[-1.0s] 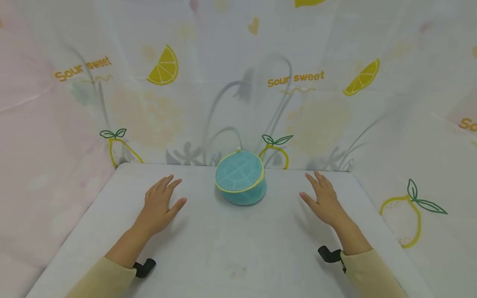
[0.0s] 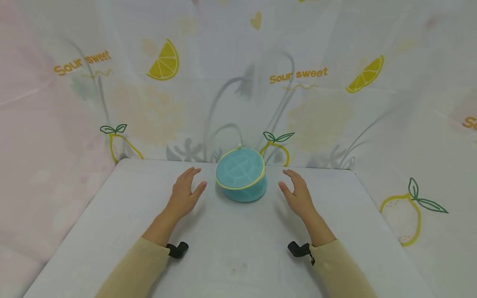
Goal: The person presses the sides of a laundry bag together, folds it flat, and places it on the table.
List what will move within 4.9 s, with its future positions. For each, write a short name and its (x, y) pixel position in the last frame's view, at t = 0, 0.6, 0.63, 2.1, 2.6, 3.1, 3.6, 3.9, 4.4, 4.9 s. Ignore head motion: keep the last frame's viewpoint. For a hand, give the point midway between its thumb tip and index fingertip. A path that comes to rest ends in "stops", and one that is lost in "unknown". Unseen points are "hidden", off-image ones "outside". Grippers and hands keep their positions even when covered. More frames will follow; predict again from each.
round blue mesh laundry bag with yellow trim: (241, 174) (241, 174) (241, 174) (242, 174) (242, 176) (240, 179) (240, 180) stops
left hand: (199, 176) (211, 171) (212, 170) (222, 170) (224, 171) (223, 172) (223, 171) (225, 174) (227, 177) (227, 180)
right hand: (278, 177) (263, 170) (263, 169) (252, 164) (251, 165) (250, 168) (249, 169) (251, 172) stops

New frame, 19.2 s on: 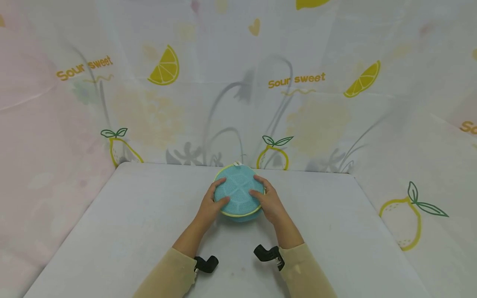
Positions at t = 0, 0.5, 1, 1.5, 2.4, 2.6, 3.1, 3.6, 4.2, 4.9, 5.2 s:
left hand: (223, 187) (223, 188) (223, 188) (225, 189) (223, 191) (224, 192) (224, 193) (224, 194) (226, 194) (228, 198) (229, 200)
right hand: (248, 184) (246, 186) (246, 187) (248, 188) (248, 188) (249, 189) (248, 190) (249, 191) (246, 192) (245, 195) (245, 196)

